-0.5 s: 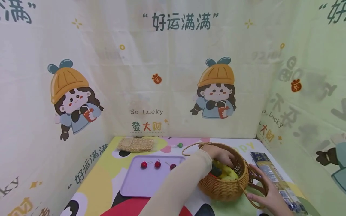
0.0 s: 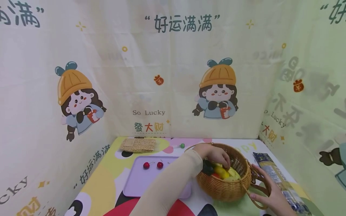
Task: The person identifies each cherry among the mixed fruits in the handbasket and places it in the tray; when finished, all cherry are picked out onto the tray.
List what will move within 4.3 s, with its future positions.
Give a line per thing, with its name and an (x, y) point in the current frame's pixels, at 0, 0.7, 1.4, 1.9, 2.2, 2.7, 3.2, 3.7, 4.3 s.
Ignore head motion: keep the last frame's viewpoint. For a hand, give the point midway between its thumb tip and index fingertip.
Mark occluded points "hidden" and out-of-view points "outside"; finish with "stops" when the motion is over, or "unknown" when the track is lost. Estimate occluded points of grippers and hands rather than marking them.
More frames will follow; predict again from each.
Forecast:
red cherry: hidden (230, 165) (226, 159) (205, 173) (189, 183) (164, 177) (156, 178) (158, 181) (157, 184)
left hand: (230, 170) (233, 171) (228, 164) (207, 176) (189, 184) (165, 180) (157, 181) (159, 185) (163, 181)

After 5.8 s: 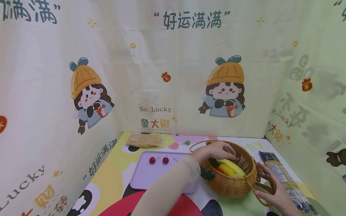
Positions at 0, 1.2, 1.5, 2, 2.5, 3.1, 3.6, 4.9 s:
red cherry: hidden hidden hidden hidden hidden (233, 157) (215, 173) (149, 177)
left hand: (237, 160) (236, 162) (245, 165) (234, 164) (234, 164) (237, 162) (219, 176) (150, 181)

